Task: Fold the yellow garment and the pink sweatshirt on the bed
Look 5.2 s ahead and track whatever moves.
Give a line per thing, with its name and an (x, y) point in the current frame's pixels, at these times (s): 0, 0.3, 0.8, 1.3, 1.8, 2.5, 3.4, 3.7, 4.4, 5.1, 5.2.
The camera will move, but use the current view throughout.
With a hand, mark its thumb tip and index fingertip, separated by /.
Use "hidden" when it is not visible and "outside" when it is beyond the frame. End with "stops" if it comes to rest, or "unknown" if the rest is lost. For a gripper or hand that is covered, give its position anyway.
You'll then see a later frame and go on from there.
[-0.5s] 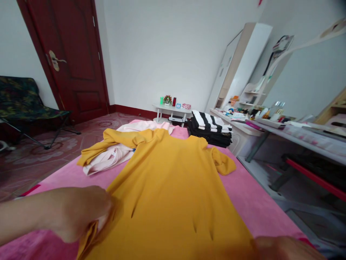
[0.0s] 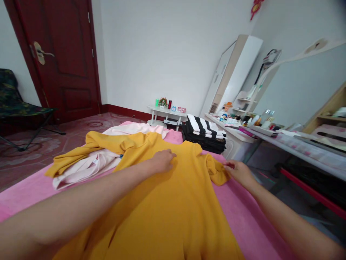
yellow long-sleeved garment: (165, 199) (168, 191) (170, 191) (171, 190) (170, 191) (164, 193) (156, 190) (156, 189) (160, 193) (168, 201) (168, 201)
left hand: (172, 166)/(176, 158) (175, 165)/(176, 158) (175, 165)/(175, 158) (175, 164)/(176, 158) (175, 164)/(176, 158) (175, 164)/(174, 154) (131, 136)/(132, 130) (131, 133)/(132, 134) (166, 150)/(163, 146) (168, 169)/(167, 159) unknown

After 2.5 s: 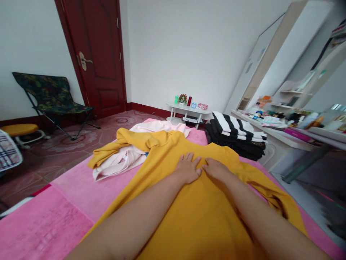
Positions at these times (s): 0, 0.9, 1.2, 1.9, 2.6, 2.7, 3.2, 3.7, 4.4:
yellow long-sleeved garment: (189, 199) (181, 194) (180, 193) (184, 198) (194, 209) (193, 208) (182, 196) (177, 201) (203, 227)
left hand: (202, 168)/(200, 157) (155, 134)/(156, 128) (155, 131)/(156, 131) (190, 151)/(186, 146) (195, 173)/(193, 161) unknown
right hand: (203, 165)/(205, 160) (201, 166)/(205, 159) (201, 166)/(205, 159) (202, 165)/(205, 159) (220, 183)/(222, 173) (226, 184)/(229, 176) (198, 170)/(199, 164) (199, 169)/(199, 165) (170, 196)/(168, 193)

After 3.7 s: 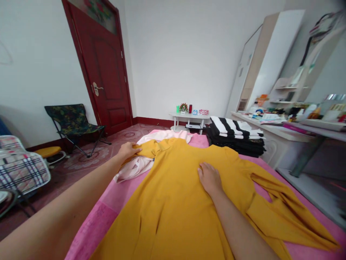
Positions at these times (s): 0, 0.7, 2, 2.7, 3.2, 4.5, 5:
yellow long-sleeved garment: (184, 199) (202, 209) (209, 199) (215, 197) (214, 192) (214, 200) (213, 204)
left hand: (140, 150)/(138, 147) (211, 163)/(219, 163) outside (200, 168)/(196, 159) (200, 167)/(196, 159) (200, 168)/(194, 159) (200, 170)/(202, 164)
right hand: (200, 168)/(201, 165) (175, 189)/(174, 188) (209, 156)/(207, 153) (221, 154)/(222, 153) (240, 154)/(239, 151) (220, 148)/(220, 146) (256, 139)/(256, 140)

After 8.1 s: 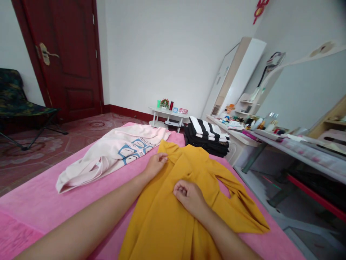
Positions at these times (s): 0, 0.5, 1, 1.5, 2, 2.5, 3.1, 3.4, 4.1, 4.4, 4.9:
yellow long-sleeved garment: (181, 202) (186, 194) (183, 195) (178, 203) (180, 212) (184, 211) (182, 224) (180, 219) (175, 207) (178, 206) (186, 207)
left hand: (167, 158)/(168, 155) (188, 158)/(183, 156) (177, 148)/(175, 145) (179, 153)/(179, 150) (177, 181)/(178, 167) (178, 182)/(182, 178) (185, 190)/(194, 187) (173, 178)/(181, 167) (170, 178)/(175, 180) (171, 179)/(175, 181) (175, 177)/(172, 166)
right hand: (177, 192)/(175, 194) (171, 205)/(171, 199) (179, 189)/(176, 190) (181, 186)/(177, 182) (184, 187)/(179, 186) (241, 202)/(245, 198) (210, 157)/(206, 138) (221, 219)/(213, 203) (168, 161)/(162, 158) (176, 149)/(177, 149) (213, 169)/(212, 169)

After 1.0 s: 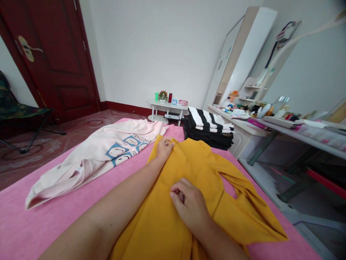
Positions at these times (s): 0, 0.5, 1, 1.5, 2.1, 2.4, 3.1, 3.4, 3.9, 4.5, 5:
yellow long-sleeved garment: (181, 199) (176, 207) (177, 221) (183, 216) (174, 252) (176, 232) (172, 215) (174, 215) (184, 213) (179, 211) (175, 210)
left hand: (174, 143)/(172, 140) (176, 149)/(177, 146) (173, 183)/(175, 167) (175, 185)/(179, 178) (181, 198)/(192, 193) (168, 181)/(177, 168) (165, 181)/(170, 182) (165, 182)/(170, 183) (170, 179)/(167, 166) (176, 192)/(184, 192) (151, 168)/(155, 163)
right hand: (175, 194)/(172, 195) (178, 190)/(173, 184) (181, 191)/(175, 191) (250, 203)/(255, 198) (209, 163)/(204, 133) (227, 234)/(217, 212) (162, 161)/(154, 158) (169, 146)/(171, 147) (216, 168)/(214, 168) (173, 161)/(177, 158) unknown

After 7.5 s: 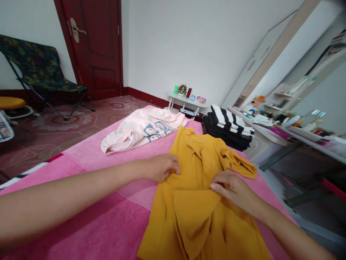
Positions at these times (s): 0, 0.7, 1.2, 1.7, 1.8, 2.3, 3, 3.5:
yellow long-sleeved garment: (200, 191) (203, 188) (197, 181) (198, 181) stops
left hand: (168, 171)/(180, 177) (150, 231)/(151, 233) (190, 151)/(190, 142) (190, 152)/(191, 145) (189, 152)/(191, 145) (189, 152)/(189, 141) (190, 140)/(188, 140) (190, 141)/(190, 139)
right hand: (210, 184)/(215, 191) (182, 242)/(182, 235) (212, 195)/(202, 182) (223, 170)/(227, 180) (215, 171)/(221, 180) (217, 166)/(219, 169) (234, 164)/(233, 165) (231, 180)/(227, 166)

